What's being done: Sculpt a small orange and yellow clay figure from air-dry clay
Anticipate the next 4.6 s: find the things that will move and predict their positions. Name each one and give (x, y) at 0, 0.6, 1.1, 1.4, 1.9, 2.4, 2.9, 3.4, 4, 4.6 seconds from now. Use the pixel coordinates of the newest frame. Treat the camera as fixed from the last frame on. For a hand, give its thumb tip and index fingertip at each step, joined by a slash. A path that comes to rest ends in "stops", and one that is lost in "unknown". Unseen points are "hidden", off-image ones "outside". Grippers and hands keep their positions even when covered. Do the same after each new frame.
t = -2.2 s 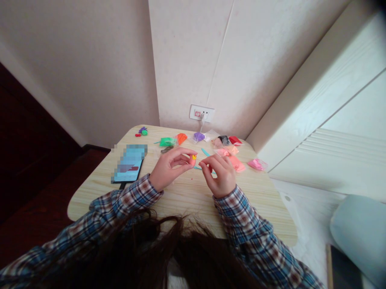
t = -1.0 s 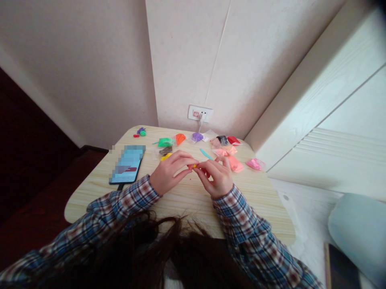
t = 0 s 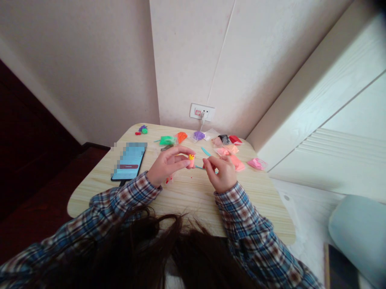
small orange and yellow clay figure: (191, 161) (187, 160) (188, 161) (188, 160) (192, 161) (196, 167) (196, 168) (197, 169) (197, 169) (191, 158)
left hand: (192, 163)/(194, 155) (190, 159)/(190, 155) (191, 161)/(192, 156) (191, 162)/(191, 156) (193, 169)/(195, 156) (197, 176)/(198, 161) (197, 178)/(199, 163) (198, 179)/(201, 164) (197, 178)/(202, 164) (193, 166)/(193, 153)
right hand: (204, 160)/(205, 171) (197, 169)/(196, 171) (195, 167)/(195, 168) (194, 170)/(194, 170) (195, 166)/(196, 167) (200, 165)/(200, 165) (200, 167)/(201, 167) (201, 167)/(205, 165) (204, 165)/(205, 161) (201, 162)/(202, 160)

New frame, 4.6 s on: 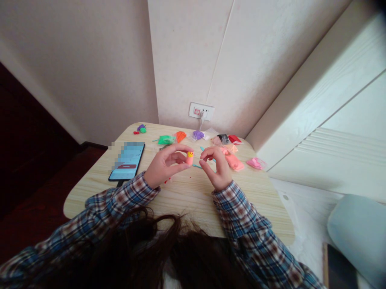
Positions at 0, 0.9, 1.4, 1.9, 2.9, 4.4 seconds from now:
small orange and yellow clay figure: (190, 158) (185, 153) (187, 154) (192, 162) (192, 164) (187, 169)
left hand: (192, 166)/(192, 153) (188, 160)/(186, 147) (189, 163)/(189, 150) (194, 169)/(196, 157) (195, 171)/(196, 159) (188, 173)/(190, 165)
right hand: (200, 161)/(200, 160) (186, 169)/(184, 169) (198, 155)/(198, 157) (196, 159)/(196, 161) (195, 161)/(198, 160) (201, 161)/(199, 159)

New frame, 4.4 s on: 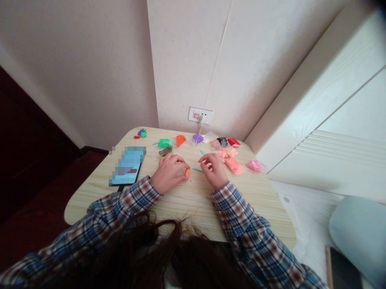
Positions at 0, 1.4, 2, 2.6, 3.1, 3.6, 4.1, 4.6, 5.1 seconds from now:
small orange and yellow clay figure: (188, 173) (189, 170) (188, 169) (186, 169) (186, 169) (192, 179) (192, 182) stops
left hand: (188, 177)/(190, 169) (191, 177)/(190, 168) (189, 175)/(190, 167) (186, 174)/(189, 168) (186, 173)/(189, 169) (192, 184)/(193, 176) (192, 187)/(193, 180) (192, 189)/(193, 179) (178, 164)/(181, 158)
right hand: (202, 165)/(199, 163) (186, 175)/(189, 167) (188, 175)/(188, 170) (190, 182)/(191, 181) (190, 182)/(190, 181) (207, 165)/(206, 166) (210, 163)/(207, 165) (206, 164)/(202, 166) (206, 164)/(202, 165)

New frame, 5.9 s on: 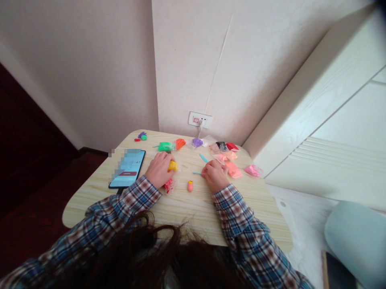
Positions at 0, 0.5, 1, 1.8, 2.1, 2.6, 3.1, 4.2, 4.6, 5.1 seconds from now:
bag of yellow clay: (172, 166) (180, 167) (181, 164) (183, 166) (182, 166) (182, 165) stops
left hand: (169, 169)/(174, 163) (185, 171)/(184, 165) (185, 167)/(184, 161) (187, 169)/(177, 165) (186, 169)/(178, 164) (184, 169)/(178, 164) (184, 169)/(177, 164) (183, 168)/(178, 164) (183, 168)/(178, 163) (185, 167)/(179, 163)
right hand: (204, 173)/(203, 174) (199, 170)/(198, 172) (202, 171)/(199, 172) (203, 176)/(197, 178) (203, 176)/(197, 177) (202, 175)/(196, 177) (201, 176)/(196, 177) (197, 175)/(195, 178) (196, 173)/(195, 176) (196, 172)/(196, 175)

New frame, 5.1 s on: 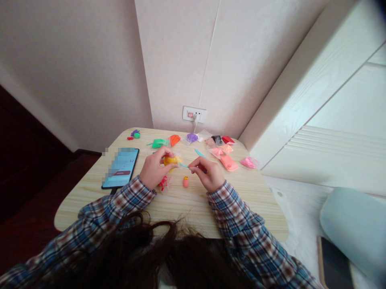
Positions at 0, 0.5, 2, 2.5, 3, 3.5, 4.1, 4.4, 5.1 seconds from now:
thin teal sculpting tool: (188, 167) (188, 168) (195, 161) (194, 162) (190, 166) (189, 166) (191, 172) (191, 173) (192, 175)
left hand: (179, 163)/(172, 160) (180, 164)/(173, 160) (176, 165)/(175, 152) (170, 167)/(174, 154) (181, 165)/(181, 163) (180, 164)/(179, 165) (183, 166)/(182, 167) (184, 171)/(184, 171) (186, 172)/(183, 173)
right hand: (190, 168)/(190, 170) (188, 168)/(191, 170) (195, 161)/(198, 163) (194, 162)/(195, 164) (191, 166)/(191, 168) (192, 166)/(191, 168) (189, 169)/(187, 165) (187, 173)/(184, 172) (188, 173)/(185, 173)

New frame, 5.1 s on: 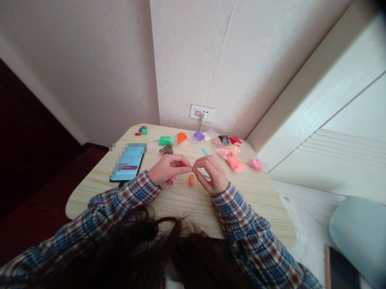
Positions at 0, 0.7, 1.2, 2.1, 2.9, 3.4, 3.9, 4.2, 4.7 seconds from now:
right hand: (195, 171)/(192, 171) (200, 162)/(199, 160) (197, 165)/(197, 166) (194, 168)/(194, 169) (204, 169)/(198, 168) (205, 163)/(199, 163) (200, 162)/(196, 163) (192, 169)/(190, 167) (193, 170)/(191, 171)

